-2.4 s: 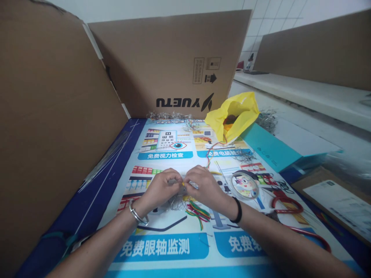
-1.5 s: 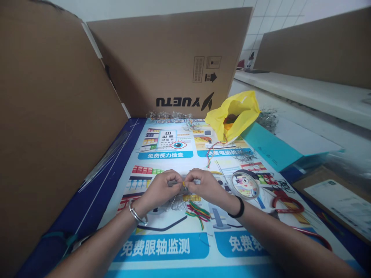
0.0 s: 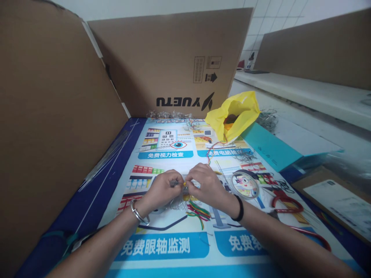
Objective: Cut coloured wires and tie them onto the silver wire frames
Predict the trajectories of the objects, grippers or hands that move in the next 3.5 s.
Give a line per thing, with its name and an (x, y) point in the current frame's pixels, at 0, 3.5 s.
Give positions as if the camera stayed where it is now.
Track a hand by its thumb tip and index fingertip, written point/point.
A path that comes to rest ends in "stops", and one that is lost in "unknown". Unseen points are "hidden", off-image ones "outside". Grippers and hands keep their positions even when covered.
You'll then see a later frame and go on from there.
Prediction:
right hand: (190, 180)/(189, 184) outside

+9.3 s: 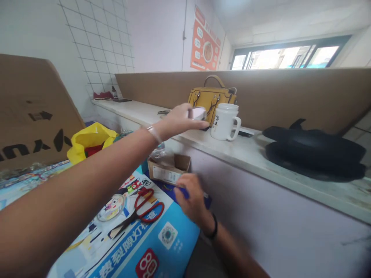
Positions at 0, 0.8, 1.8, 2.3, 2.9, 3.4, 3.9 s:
right hand: (181, 187)/(179, 186) (160, 204)/(157, 206) (45, 235)/(45, 242) outside/(3, 261) outside outside outside

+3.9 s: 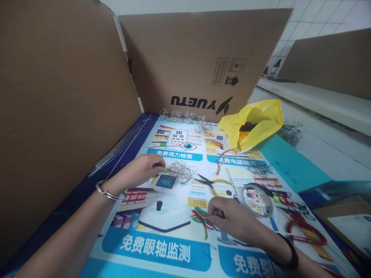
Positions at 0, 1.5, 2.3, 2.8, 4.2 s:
short green wire piece: hidden (203, 211) (180, 177) (170, 162) (168, 169)
left hand: (164, 167)/(165, 171) (207, 215)/(210, 206) (197, 209)/(198, 218) (169, 165)/(169, 168) (177, 169)/(176, 165)
right hand: (213, 217)/(215, 221) (209, 215)/(214, 217) (204, 211)/(200, 208) (199, 165)/(200, 168) (192, 180)/(192, 179)

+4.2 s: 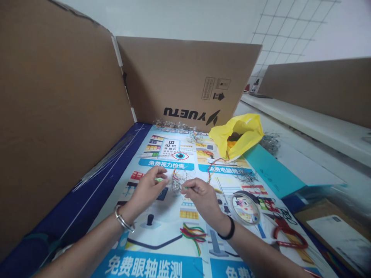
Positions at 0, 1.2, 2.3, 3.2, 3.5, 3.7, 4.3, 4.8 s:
short green wire piece: (159, 180) (178, 193) (186, 190) hidden hidden hidden hidden hidden
left hand: (168, 179)/(168, 175) (180, 184)/(176, 193) (175, 190)/(175, 198) (177, 194)/(177, 198) (178, 197)/(179, 200) stops
right hand: (183, 190)/(184, 189) (180, 203)/(181, 206) (192, 181)/(197, 182) (194, 181)/(194, 179) (193, 181)/(195, 180) stops

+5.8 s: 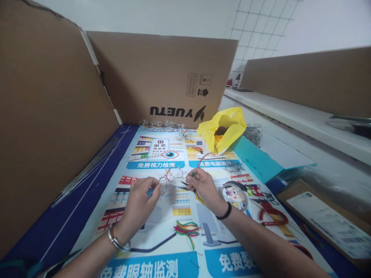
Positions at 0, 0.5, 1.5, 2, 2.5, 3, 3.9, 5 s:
silver wire frame: (173, 181) (172, 181) (169, 182) (169, 182) (169, 183) (168, 186) stops
left hand: (159, 185)/(159, 189) (154, 184)/(156, 177) (151, 182)/(155, 181) (154, 181)/(157, 180) (154, 180)/(156, 180) (155, 179)/(157, 180) (154, 181)/(157, 181) (157, 185)/(160, 186)
right hand: (186, 177)/(189, 178) (186, 177)/(190, 178) (186, 177)/(190, 178) (184, 176)/(188, 177) (184, 175)/(189, 177) (184, 170)/(189, 173) (188, 189)/(191, 193) (185, 168)/(187, 170)

